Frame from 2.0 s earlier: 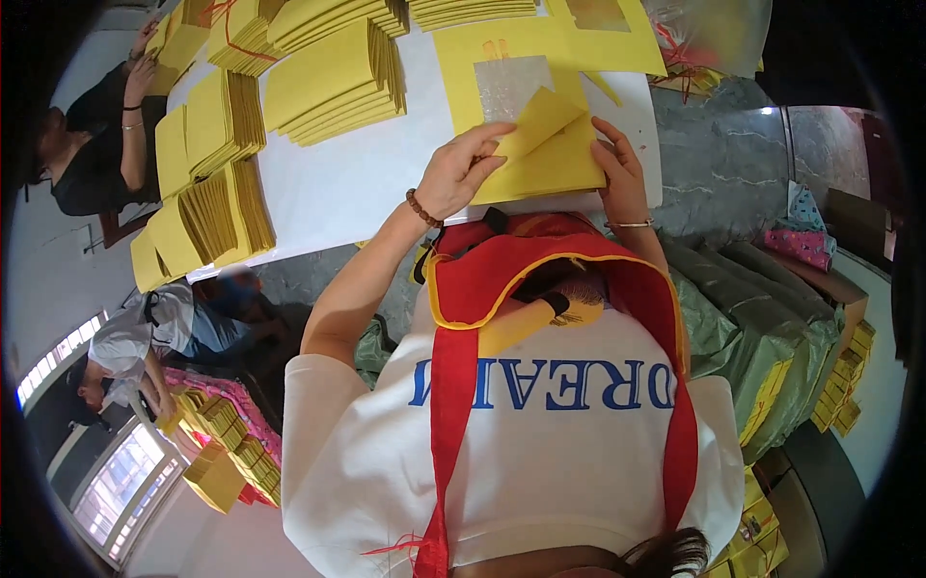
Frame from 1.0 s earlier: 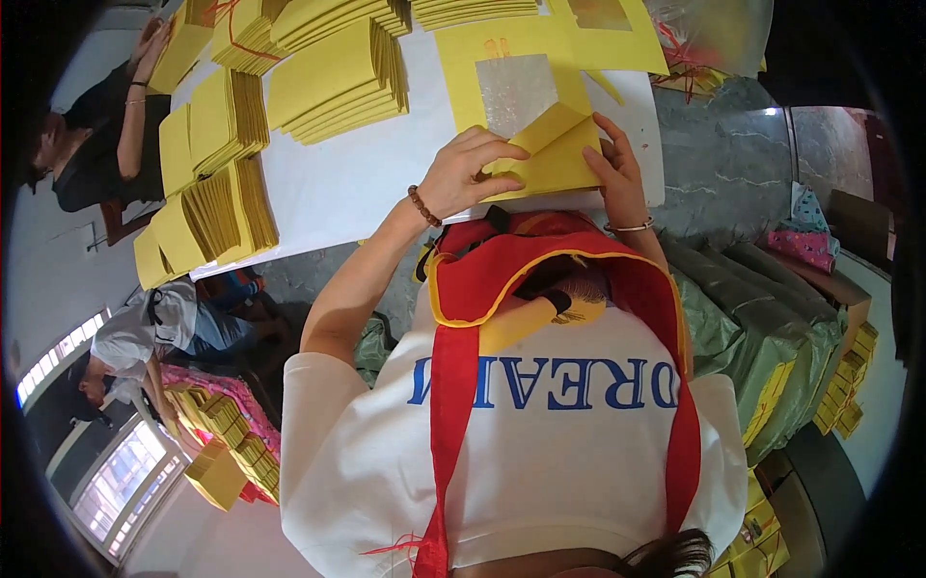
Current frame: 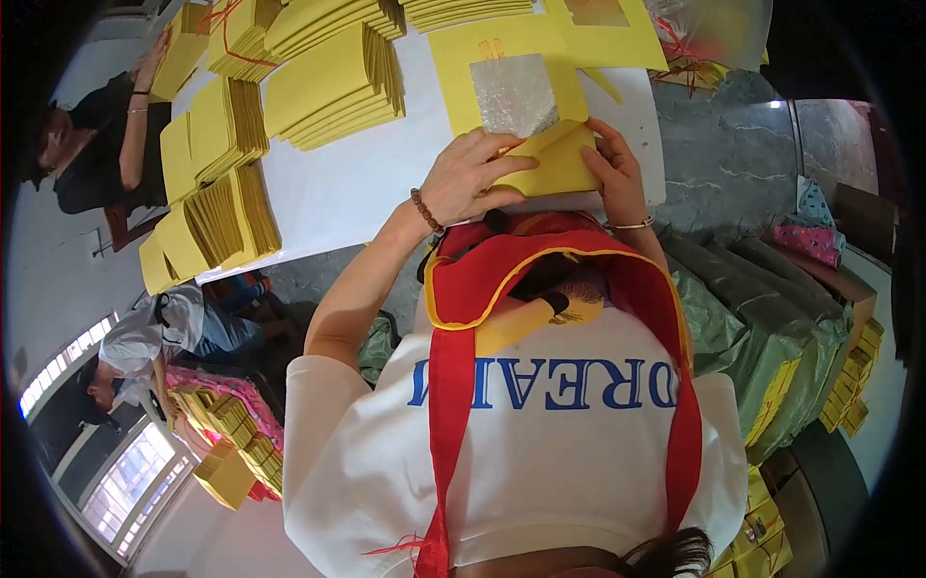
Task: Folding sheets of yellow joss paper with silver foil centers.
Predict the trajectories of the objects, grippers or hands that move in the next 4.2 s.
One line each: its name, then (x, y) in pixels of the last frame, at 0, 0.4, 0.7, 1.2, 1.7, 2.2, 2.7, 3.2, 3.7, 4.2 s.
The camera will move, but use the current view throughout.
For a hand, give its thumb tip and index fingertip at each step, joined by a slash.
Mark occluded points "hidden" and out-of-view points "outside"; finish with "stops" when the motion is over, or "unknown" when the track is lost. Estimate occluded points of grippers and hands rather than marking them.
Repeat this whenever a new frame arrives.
left hand: (518, 195)/(532, 164) (519, 199)/(532, 164) (518, 198)/(532, 165) (518, 199)/(533, 164) (523, 198)/(534, 164) (519, 200)/(531, 164) (521, 199)/(528, 163) (526, 190)/(527, 160) (500, 162)/(499, 154) (497, 156)/(497, 145)
right hand: (585, 149)/(582, 120) (586, 148)/(584, 120) (586, 149)/(584, 120) (583, 151)/(584, 121) (583, 153)/(588, 122) (575, 157)/(582, 123) (573, 153)/(577, 125) (571, 146)/(577, 122) (582, 143)/(589, 119) (572, 162)/(568, 132)

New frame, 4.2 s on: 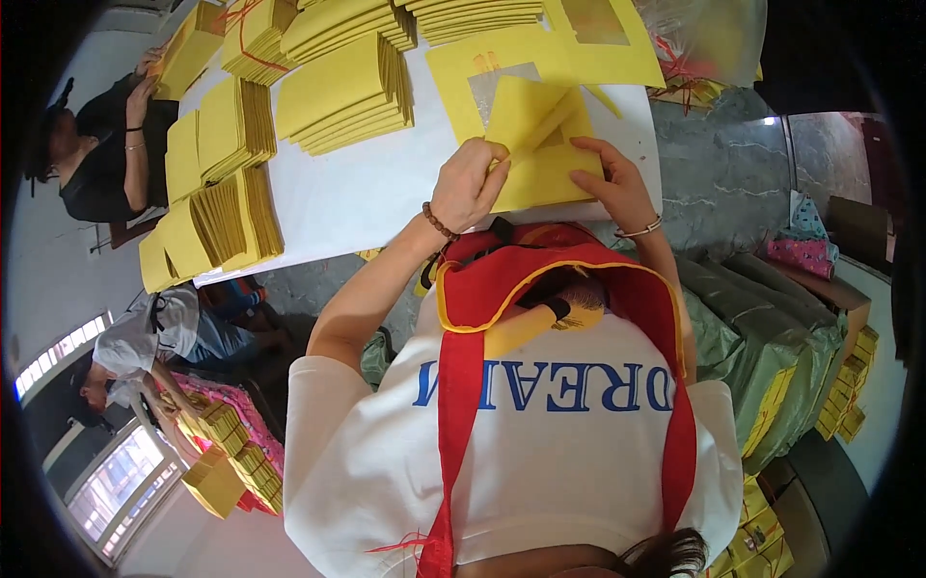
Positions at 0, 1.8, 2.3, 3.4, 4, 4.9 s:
left hand: (503, 167)/(503, 156) (492, 153)/(489, 133) (522, 180)/(525, 160) (522, 173)/(526, 154) (500, 155)/(496, 149) (506, 160)/(506, 150)
right hand: (574, 175)/(570, 145) (574, 168)/(575, 160) (571, 154)/(569, 151) (572, 150)/(571, 151) (578, 164)/(576, 157) (587, 151)/(585, 133)

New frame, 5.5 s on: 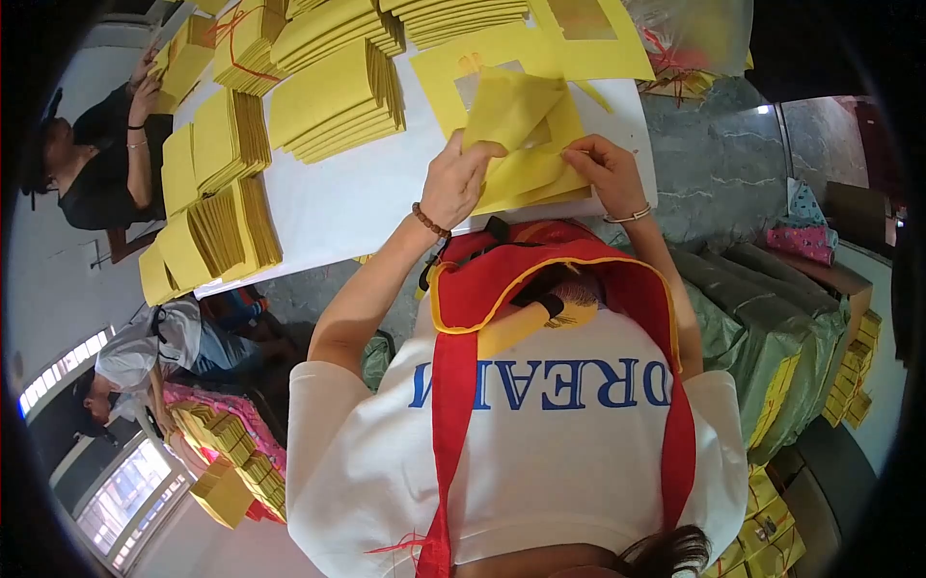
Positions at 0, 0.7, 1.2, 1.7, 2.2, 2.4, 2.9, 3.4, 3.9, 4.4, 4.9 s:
left hand: (489, 160)/(493, 139) (500, 162)/(494, 154) (483, 154)/(478, 124) (512, 173)/(518, 148) (498, 156)/(489, 146) (487, 152)/(478, 129) (523, 198)/(526, 157) (519, 210)/(530, 159) (506, 180)/(506, 169) (497, 172)/(494, 162) (507, 173)/(504, 141)
right hand: (567, 155)/(565, 153) (571, 172)/(566, 150) (563, 162)/(564, 142) (562, 148)/(563, 130) (571, 192)/(573, 156) (568, 205)/(567, 163) (565, 198)/(568, 161) (569, 198)/(567, 160) (570, 172)/(590, 117) (602, 129)/(593, 112) (572, 122)/(571, 101)

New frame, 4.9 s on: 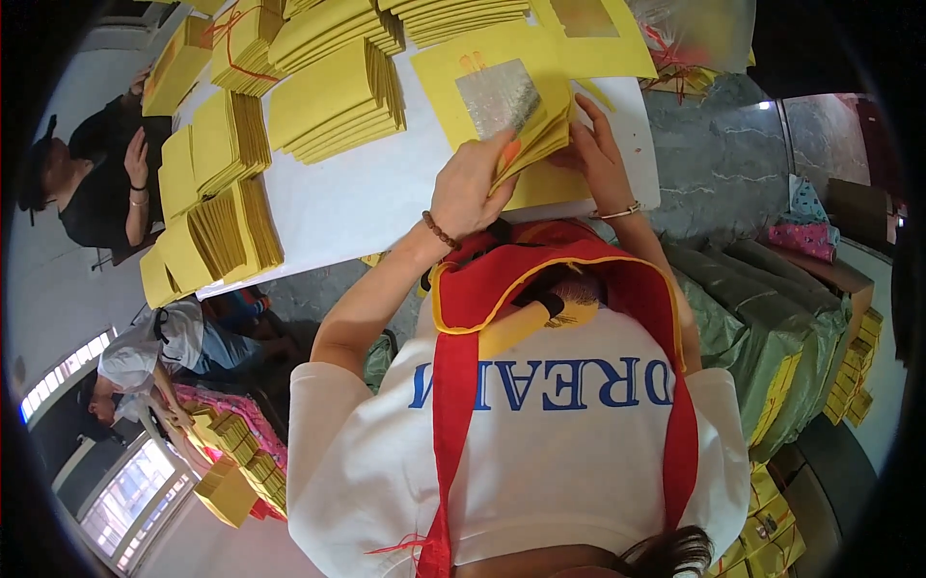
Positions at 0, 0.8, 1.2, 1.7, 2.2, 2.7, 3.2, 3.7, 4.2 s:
stack of yellow joss paper with silver foil center: (505, 110) (503, 90) (526, 111) (522, 109) (523, 111) (525, 118) (526, 122) stops
left hand: (510, 173)/(507, 141) (493, 151)/(497, 124) (510, 175)/(525, 146) (506, 176)/(523, 145) (510, 172)/(520, 146) (508, 187)/(526, 156) (501, 171)/(511, 145) (451, 145)/(431, 91) (497, 167)/(502, 131)
right hand: (575, 122)/(574, 100) (517, 185)/(509, 161) (515, 196)/(512, 172) (518, 195)/(513, 173) (538, 180)/(534, 167) (608, 133)/(601, 110) (590, 158)/(576, 125) (600, 149)/(582, 120) (601, 151)/(581, 122)

